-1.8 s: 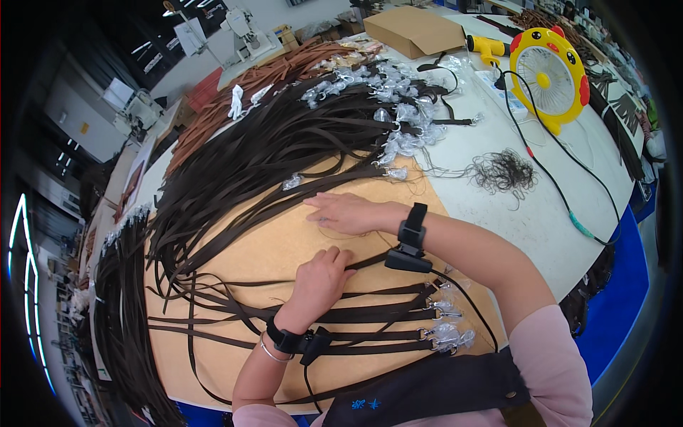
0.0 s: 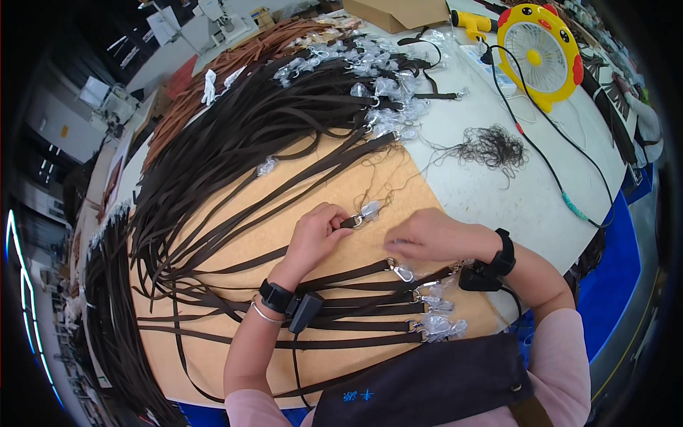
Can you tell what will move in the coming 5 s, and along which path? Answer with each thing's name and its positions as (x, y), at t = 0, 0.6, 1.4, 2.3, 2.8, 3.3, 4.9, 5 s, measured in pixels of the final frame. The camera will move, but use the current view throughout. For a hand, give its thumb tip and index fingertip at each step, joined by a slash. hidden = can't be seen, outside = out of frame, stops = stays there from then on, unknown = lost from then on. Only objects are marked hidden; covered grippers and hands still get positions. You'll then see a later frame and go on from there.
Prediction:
metal thread snips: hidden (377, 208) (368, 227) (372, 224) (365, 228) stops
dark strap with metal clasp: (277, 254) (293, 251) (295, 250) (293, 252) stops
left hand: (348, 233)/(345, 217) (360, 233)/(354, 228) (355, 223)/(352, 222) (349, 222)/(349, 223) stops
right hand: (393, 254)/(393, 249) (369, 220)/(371, 216) (376, 235)/(373, 223) (375, 230)/(375, 223) (372, 235)/(369, 226) stops

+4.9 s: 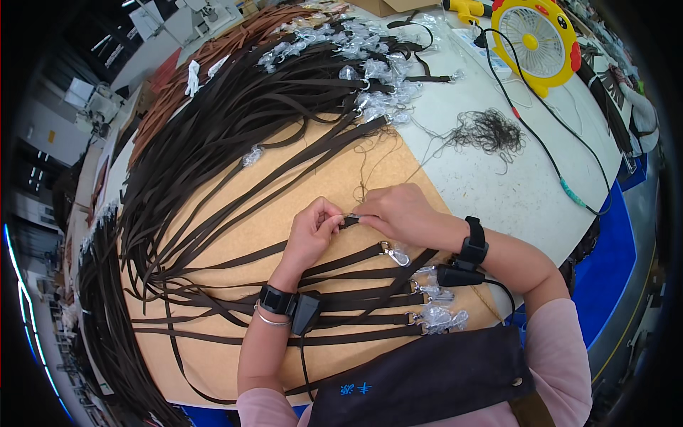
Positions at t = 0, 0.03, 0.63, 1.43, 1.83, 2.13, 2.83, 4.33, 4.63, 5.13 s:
metal thread snips: (357, 217) (358, 217) (424, 160) (420, 150) (352, 168) (369, 194) (387, 169) (367, 223) (367, 224) (364, 181)
dark strap with metal clasp: (280, 248) (280, 247) (258, 256) (258, 230) (264, 240) (275, 249) (287, 245) (290, 245) (289, 246) (267, 251)
small tangle of dark thread: hidden hidden (371, 164) (397, 159) stops
left hand: (341, 217)/(339, 217) (341, 216)/(339, 217) (334, 226)/(333, 224) (315, 192)/(316, 190) (337, 204)/(341, 192) (348, 231)/(348, 229) (355, 216)/(354, 218) (351, 213)/(351, 218) (354, 212)/(356, 210) (342, 230)/(341, 206)
right hand: (363, 222)/(360, 214) (363, 222)/(360, 214) (420, 172)/(420, 160) (417, 150)/(413, 139) (347, 180)/(330, 196) (364, 214)/(377, 216) (379, 176)/(382, 168) (375, 229)/(372, 221) (374, 229)/(371, 219) (360, 192)/(349, 190)

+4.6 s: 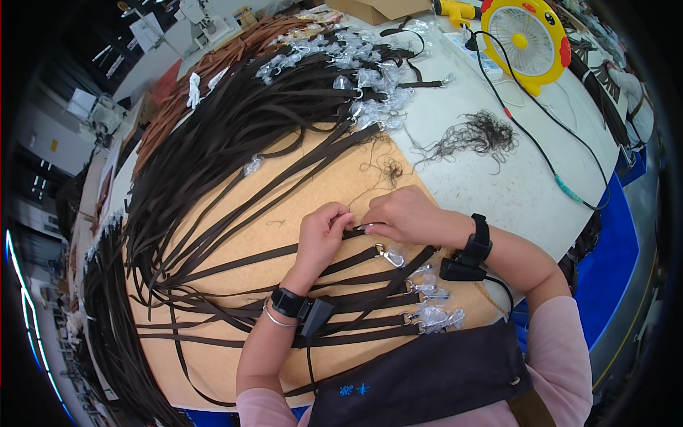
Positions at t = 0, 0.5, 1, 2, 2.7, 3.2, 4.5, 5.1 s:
metal thread snips: (363, 227) (359, 186) (463, 111) (397, 186) (397, 193) (397, 198) (376, 219) (376, 217)
dark strap with metal clasp: (288, 250) (272, 256) (272, 269) (298, 263) stops
dark strap with metal clasp: (308, 174) (308, 174) (308, 174) (281, 198) (326, 229) (288, 246) (302, 244) (289, 246)
dark strap with metal clasp: (304, 161) (304, 161) (304, 161) (304, 161) (318, 192) (327, 169) stops
small tangle of dark thread: (388, 170) (388, 170) (425, 130) hidden hidden hidden hidden hidden
left hand: (350, 216)/(352, 214) (339, 233)/(337, 211) (329, 221)/(335, 216) (347, 177)/(347, 164) (317, 227)/(326, 220) (364, 225)/(354, 212) (366, 214)/(363, 215) (364, 221)/(354, 220)
right hand: (370, 232)/(367, 223) (355, 197)/(345, 195) (454, 108)/(445, 111) (387, 196)/(387, 196) (378, 164)/(367, 156) (392, 208)/(386, 197) (384, 226)/(396, 217) (384, 222)/(385, 213)

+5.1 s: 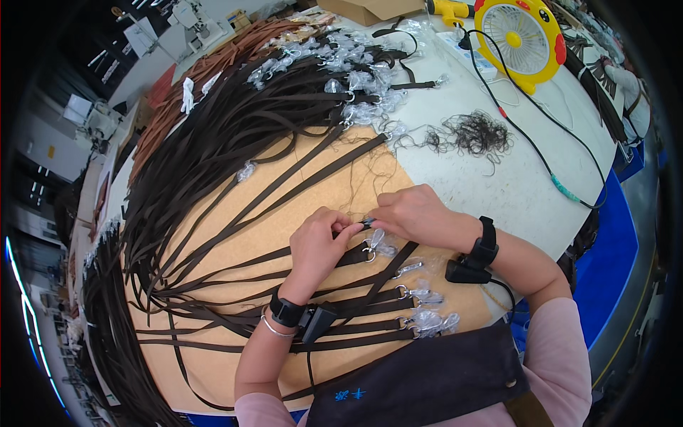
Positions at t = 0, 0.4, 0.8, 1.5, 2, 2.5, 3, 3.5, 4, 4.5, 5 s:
metal thread snips: (368, 222) (371, 223) (369, 222) (385, 204) (386, 210) (388, 203) (389, 209) (376, 193) (374, 224) (370, 228) (369, 229)
dark strap with metal clasp: (283, 253) (292, 252) (295, 250) (314, 245) (312, 247) (279, 255) (289, 256) stops
left hand: (357, 226)/(347, 226) (360, 224)/(358, 222) (358, 221)/(355, 220) (297, 196)/(297, 180) (309, 208)/(303, 203) (344, 234)/(339, 227) (361, 239)/(356, 224) (366, 230)/(363, 225) (359, 227)/(357, 227) (359, 226)/(357, 228) (353, 224)/(352, 226)
right hand: (377, 227)/(377, 218) (381, 230)/(380, 221) (377, 229)/(377, 221) (376, 217)/(375, 199) (382, 226)/(382, 210) (385, 215)/(387, 202) (381, 220)/(378, 211) (368, 202)/(368, 194) (385, 232)/(379, 220) (380, 237)/(377, 226) (379, 236)/(380, 228)

